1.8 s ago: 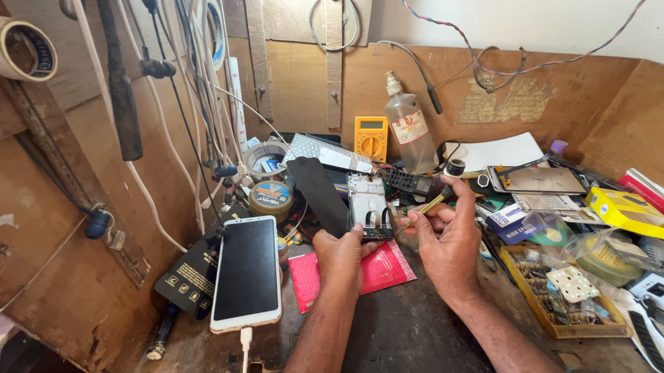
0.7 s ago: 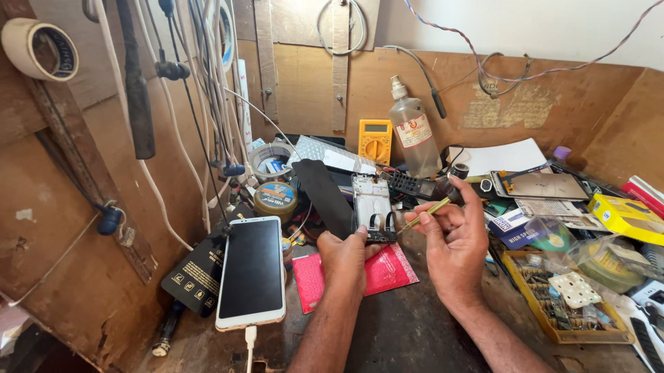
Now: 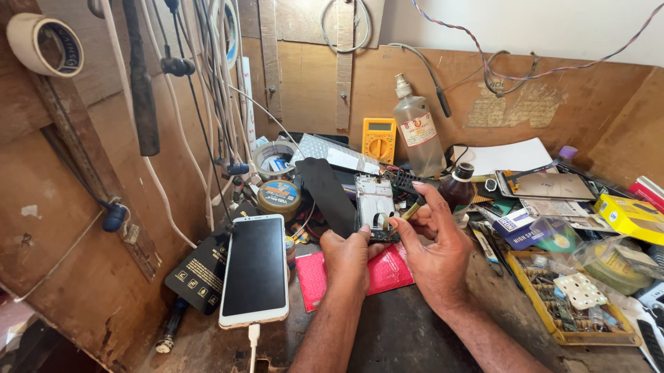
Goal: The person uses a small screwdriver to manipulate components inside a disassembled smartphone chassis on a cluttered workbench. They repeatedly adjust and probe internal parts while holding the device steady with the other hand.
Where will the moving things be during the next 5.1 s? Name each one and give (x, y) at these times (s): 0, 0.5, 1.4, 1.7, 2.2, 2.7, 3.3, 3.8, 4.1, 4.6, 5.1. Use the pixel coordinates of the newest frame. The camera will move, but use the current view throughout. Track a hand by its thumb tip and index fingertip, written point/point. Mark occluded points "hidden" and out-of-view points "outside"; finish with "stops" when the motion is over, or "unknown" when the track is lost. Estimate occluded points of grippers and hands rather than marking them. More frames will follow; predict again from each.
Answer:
left hand: (366, 226)/(368, 220) (365, 225)/(356, 227) (366, 226)/(362, 225) (364, 228)/(354, 229) (364, 226)/(353, 227) (365, 228)/(361, 225) (364, 226)/(357, 225) (361, 225)/(364, 220) (354, 220)/(358, 222) stops
right hand: (396, 222)/(419, 185) (399, 224)/(416, 184) (392, 220)/(414, 182) (395, 224)/(415, 184) (387, 225)/(413, 186) (392, 226)/(413, 186) (394, 220)/(413, 181) (404, 214)/(418, 178) (406, 207)/(414, 176) (411, 209)/(421, 176) (406, 206)/(415, 179)

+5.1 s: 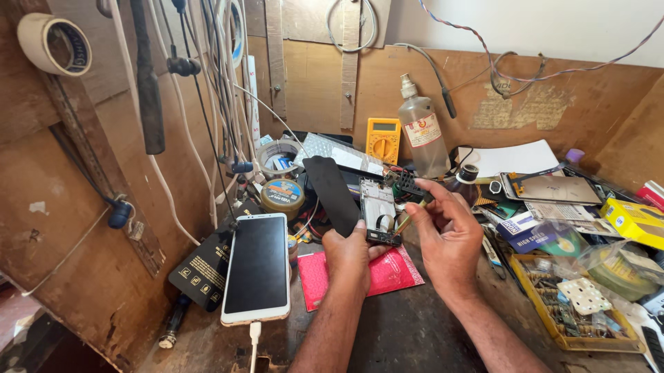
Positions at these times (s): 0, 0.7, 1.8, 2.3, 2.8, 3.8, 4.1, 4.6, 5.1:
disassembled smartphone chassis with black display panel: (376, 210) (375, 210) (378, 212) (380, 213) (385, 201) (405, 199) (421, 203) (432, 212) (438, 208)
small yellow screwdriver: (414, 211) (415, 210) (461, 215) (467, 224) (474, 228) (486, 229) (494, 229) stops
left hand: (361, 220)/(363, 223) (363, 220)/(367, 220) (363, 221)/(364, 223) (368, 215)/(363, 223) (378, 214)/(363, 224) (410, 230)/(396, 225) (422, 236)/(410, 235) (423, 240)/(419, 238) (426, 242)/(422, 235)
right hand: (410, 207)/(420, 180) (414, 210)/(426, 178) (457, 217)/(481, 181) (465, 228)/(484, 192) (467, 235)/(495, 198) (480, 233)/(513, 202) (486, 231)/(522, 201) (483, 234)/(518, 203) (481, 235)/(516, 205)

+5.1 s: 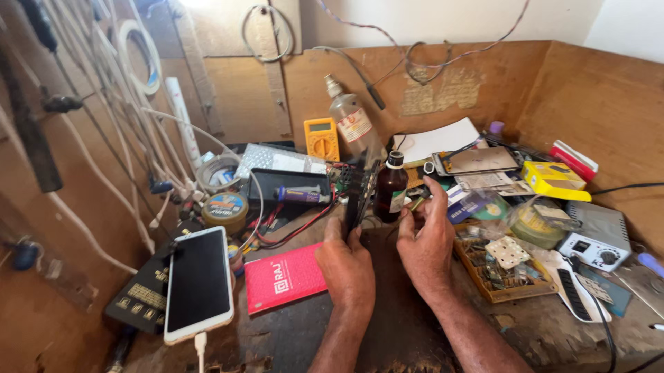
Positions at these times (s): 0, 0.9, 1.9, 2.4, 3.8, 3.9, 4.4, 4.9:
disassembled smartphone chassis with black display panel: (360, 197) (331, 194) (312, 192) (312, 192) (311, 203) (310, 203) (312, 204) (315, 193)
small yellow screwdriver: (414, 208) (409, 210) (397, 211) (394, 207) (340, 202) (339, 202) (362, 198) (391, 203)
left hand: (355, 230)/(350, 225) (337, 221)/(327, 217) (309, 214)/(309, 211) (308, 216)/(309, 217) (312, 220)/(313, 221) (311, 220)/(310, 229) (313, 222)/(316, 230) (316, 219)/(312, 220)
right hand: (405, 214)/(427, 181) (403, 215)/(424, 180) (390, 217)/(411, 186) (386, 211)/(409, 176) (334, 207)/(348, 173) (337, 208)/(350, 167) (358, 203)/(377, 161) (387, 211)/(402, 173)

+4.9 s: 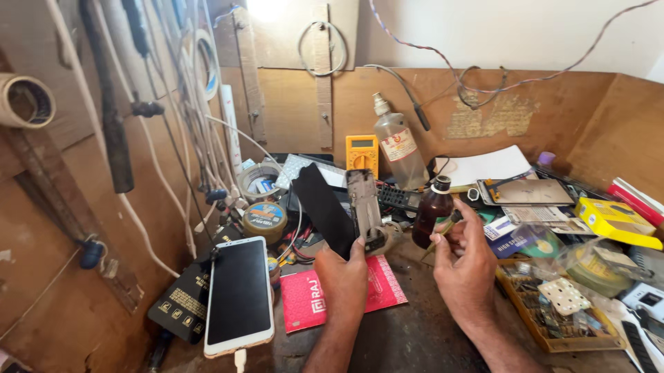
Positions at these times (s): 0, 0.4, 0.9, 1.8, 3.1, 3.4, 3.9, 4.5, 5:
disassembled smartphone chassis with black display panel: (362, 210) (388, 214) (382, 216) (321, 197) (337, 206) (340, 203) (342, 203) (343, 219) (342, 226)
small yellow screwdriver: (442, 230) (454, 233) (454, 236) (376, 239) (449, 263) (449, 265) (450, 269) (451, 274) hidden
small black phone speaker cover: (376, 243) hidden hidden hidden (358, 237) (359, 236) (361, 236) (364, 243) (360, 247)
left hand: (362, 237)/(356, 238) (370, 239)/(371, 224) (364, 240)/(363, 223) (327, 228)/(318, 225) (340, 231)/(337, 226) (337, 233)/(327, 224) (336, 232)/(325, 228) (344, 235)/(343, 234) (343, 232)/(342, 237)
right hand: (437, 237)/(458, 201) (445, 240)/(469, 206) (446, 241)/(471, 209) (358, 250)/(369, 239) (438, 266)/(453, 259) (439, 264)/(451, 256) (437, 262)/(445, 252) (356, 257)/(358, 236) (352, 260)/(355, 238)

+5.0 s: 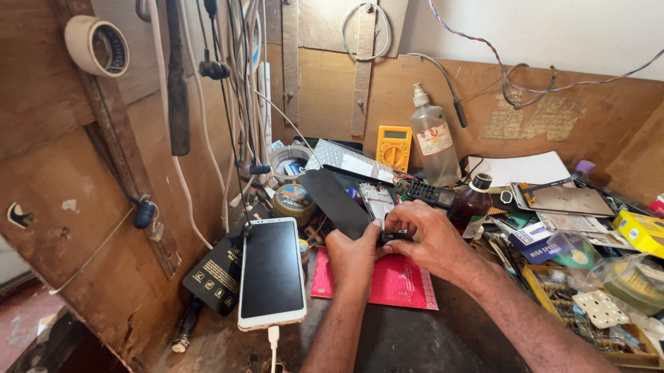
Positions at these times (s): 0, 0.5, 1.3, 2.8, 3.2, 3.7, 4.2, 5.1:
small black phone speaker cover: (395, 237) (393, 237) (389, 243) (393, 243) (399, 232) (426, 218) (429, 223) (427, 226)
right hand: (387, 249)/(392, 228) (385, 253)/(387, 233) (385, 260)/(389, 237) (393, 258)/(396, 235) (400, 245)/(396, 225) (431, 222)/(430, 205) (436, 225)/(437, 208) (433, 228)/(434, 212)

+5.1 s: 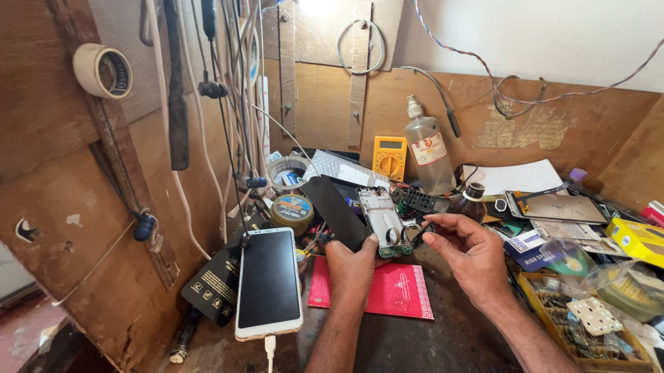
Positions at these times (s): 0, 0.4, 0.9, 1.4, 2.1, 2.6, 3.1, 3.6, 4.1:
small black phone speaker cover: (421, 235) (420, 237) (423, 237) (417, 242) (392, 255) (391, 253) (390, 251) (393, 243) (404, 242)
left hand: (375, 235)/(373, 245) (373, 233)/(369, 240) (373, 234)/(371, 241) (374, 234)/(375, 242) (373, 236)/(373, 244) (373, 237)/(374, 245) (372, 236)/(374, 243) (373, 236)/(351, 241) (383, 238)/(376, 230)
right hand: (427, 238)/(428, 221) (426, 241)/(427, 223) (432, 241)/(433, 221) (421, 250)/(420, 232) (388, 266)/(389, 251) (387, 265)/(389, 244) (387, 263)/(388, 245) (412, 247)/(414, 233) (403, 242)/(402, 244)

